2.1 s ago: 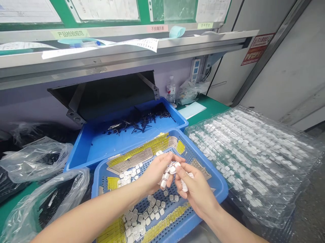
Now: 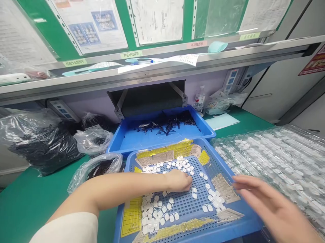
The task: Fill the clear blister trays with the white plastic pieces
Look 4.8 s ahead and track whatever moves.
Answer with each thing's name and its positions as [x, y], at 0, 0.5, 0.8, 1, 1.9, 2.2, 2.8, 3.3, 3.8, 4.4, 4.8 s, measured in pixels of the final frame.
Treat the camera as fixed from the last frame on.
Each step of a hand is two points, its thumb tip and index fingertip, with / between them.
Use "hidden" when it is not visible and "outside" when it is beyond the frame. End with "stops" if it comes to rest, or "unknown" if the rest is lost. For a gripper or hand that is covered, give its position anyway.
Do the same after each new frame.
handful of white plastic pieces: hidden [192, 188] [190, 182] [189, 182] [192, 178] [194, 179] [198, 190] [209, 192] [204, 190] [203, 193] [202, 189]
left hand: [190, 185]/[186, 184] [201, 159]/[200, 170] [189, 147]/[191, 157] [185, 144]/[188, 151] [192, 154]/[200, 157] [193, 168]/[204, 161] [206, 177]/[217, 184] [172, 182]/[169, 185] [167, 187]/[170, 185] [207, 177]/[213, 176] [169, 179]/[170, 173]
right hand: [240, 192]/[235, 180] [195, 170]/[192, 169] [197, 171]/[187, 166] [198, 171]/[185, 167] [200, 173]/[196, 168] [202, 172]/[198, 168] [204, 173]/[200, 172] [205, 177]/[205, 177] [201, 177]/[199, 172] [202, 173]/[199, 169] [202, 176]/[199, 173]

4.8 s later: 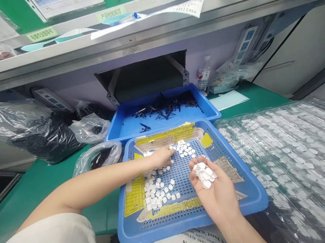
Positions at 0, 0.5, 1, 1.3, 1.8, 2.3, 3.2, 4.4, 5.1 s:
handful of white plastic pieces: [204, 174] [204, 174] [203, 171] [216, 175] [272, 132] hidden hidden hidden hidden
handful of white plastic pieces: hidden hidden hidden hidden hidden hidden [183, 186] [191, 163] [191, 162]
left hand: [170, 163]/[171, 157] [168, 165]/[172, 161] [170, 158]/[172, 159] [219, 178]/[218, 180] [160, 184]/[179, 164] [149, 195]/[164, 174] [189, 188]/[185, 175] [190, 159]/[191, 157] [193, 157]/[192, 158]
right hand: [204, 161]/[202, 158] [202, 161]/[201, 159] [207, 158]/[204, 156] [221, 158]/[213, 157] [267, 121]/[266, 119] [260, 139]/[249, 138] [181, 180]/[180, 177] [202, 154]/[192, 156] [196, 161]/[190, 158]

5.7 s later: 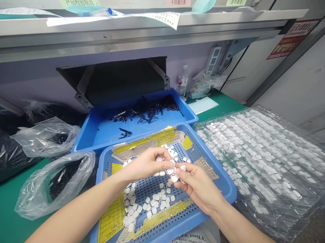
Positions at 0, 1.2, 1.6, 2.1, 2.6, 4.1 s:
handful of white plastic pieces: [172, 171] [170, 173] [178, 168] [176, 175] [173, 170] [180, 184]
left hand: [176, 164]/[172, 166] [172, 167]/[177, 165] [174, 153]/[168, 159] [180, 160]/[173, 165] [177, 153]/[172, 161] [176, 153]/[177, 164]
right hand: [175, 169]/[171, 170] [181, 161]/[173, 161] [187, 155]/[185, 164] [173, 165]/[173, 171] [175, 165]/[174, 170] [173, 161]/[170, 173]

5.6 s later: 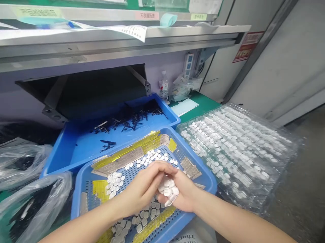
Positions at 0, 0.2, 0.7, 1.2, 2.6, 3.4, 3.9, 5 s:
handful of white plastic pieces: [169, 190] [171, 185] [170, 177] [177, 172] [169, 173] [170, 174] [168, 174] [168, 171]
left hand: [164, 173]/[176, 174] [161, 169]/[171, 169] [156, 163]/[159, 164] [167, 179]/[164, 174] [162, 171]/[161, 170] [166, 174]/[167, 166] [159, 163]/[158, 169] [170, 177]/[167, 167]
right hand: [159, 169]/[156, 172] [160, 166]/[156, 171] [167, 161]/[164, 163] [178, 156]/[171, 153] [174, 158]/[162, 157] [171, 158]/[161, 156] [167, 161]/[159, 156] [169, 160]/[161, 155]

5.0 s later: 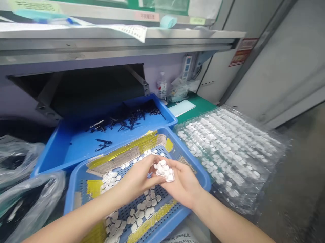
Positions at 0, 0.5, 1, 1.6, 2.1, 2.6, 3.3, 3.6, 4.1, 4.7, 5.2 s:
handful of white plastic pieces: [164, 170] [231, 156] [237, 165] hidden hidden hidden hidden hidden hidden hidden hidden
handful of white plastic pieces: hidden hidden hidden hidden [125, 220] [128, 221] [150, 178] [157, 171] [157, 176] [159, 173] [157, 171]
left hand: [166, 176]/[163, 166] [230, 147]/[226, 151] [234, 145]/[229, 148] [178, 193]/[182, 188] [108, 242]/[133, 191] [119, 234]/[133, 196] [142, 175]/[147, 165] [160, 166]/[156, 167] [156, 174]/[158, 170] [155, 167]/[152, 167] [158, 178]/[156, 171]
right hand: [165, 159]/[157, 155] [233, 149]/[229, 146] [261, 172]/[249, 167] [174, 168]/[168, 168] [148, 203]/[144, 193] [127, 204]/[129, 196] [151, 164]/[145, 170] [161, 162]/[155, 162] [158, 165]/[154, 166] [162, 171]/[154, 161] [160, 174]/[152, 160]

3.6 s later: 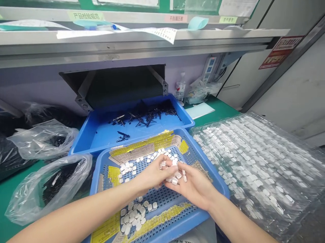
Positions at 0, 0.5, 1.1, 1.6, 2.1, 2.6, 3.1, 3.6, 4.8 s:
handful of white plastic pieces: [173, 170] [173, 175] [175, 173] [173, 170] [176, 170] [177, 167] [179, 169] [176, 177] [175, 171]
left hand: [176, 166]/[171, 166] [171, 173]/[173, 169] [171, 166]/[167, 166] [173, 178]/[172, 170] [170, 175]/[169, 174] [166, 165]/[161, 164] [165, 163]/[161, 162] [176, 179]/[177, 171] [159, 179]/[173, 160]
right hand: [177, 163]/[170, 161] [175, 165]/[170, 165] [178, 172]/[170, 160] [175, 174]/[169, 159] [179, 171]/[170, 157] [184, 157]/[173, 157] [184, 157]/[176, 161] [176, 163]/[170, 168] [184, 163]/[187, 165]

